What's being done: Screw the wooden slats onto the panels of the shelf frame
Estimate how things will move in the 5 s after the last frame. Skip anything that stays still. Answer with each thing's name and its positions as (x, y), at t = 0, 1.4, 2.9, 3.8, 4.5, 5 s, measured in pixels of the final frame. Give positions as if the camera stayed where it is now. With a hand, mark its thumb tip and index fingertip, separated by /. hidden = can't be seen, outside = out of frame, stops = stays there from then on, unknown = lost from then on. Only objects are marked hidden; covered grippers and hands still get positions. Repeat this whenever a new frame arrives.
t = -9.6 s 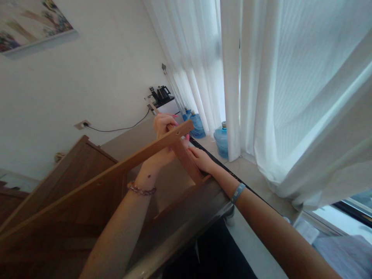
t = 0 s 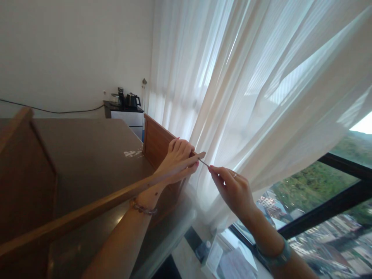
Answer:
small wooden shelf panel: (161, 147) (152, 148) stops
metal hex key: (205, 164) (184, 168) (194, 170) (198, 169) (195, 175) (196, 172)
right hand: (213, 173)/(209, 173) (204, 164)/(200, 174) (215, 162)/(213, 158) (209, 168)/(209, 169) (203, 163)/(208, 179) (212, 168)/(204, 169)

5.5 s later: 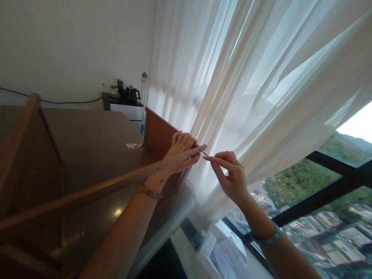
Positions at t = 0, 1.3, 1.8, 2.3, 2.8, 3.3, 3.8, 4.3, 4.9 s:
right hand: (212, 160)/(205, 157) (212, 160)/(210, 158) (215, 156)/(215, 144) (208, 156)/(214, 178) (208, 151)/(217, 177) (212, 152)/(208, 171) (215, 150)/(213, 170) (213, 157)/(209, 165) (215, 153)/(202, 162)

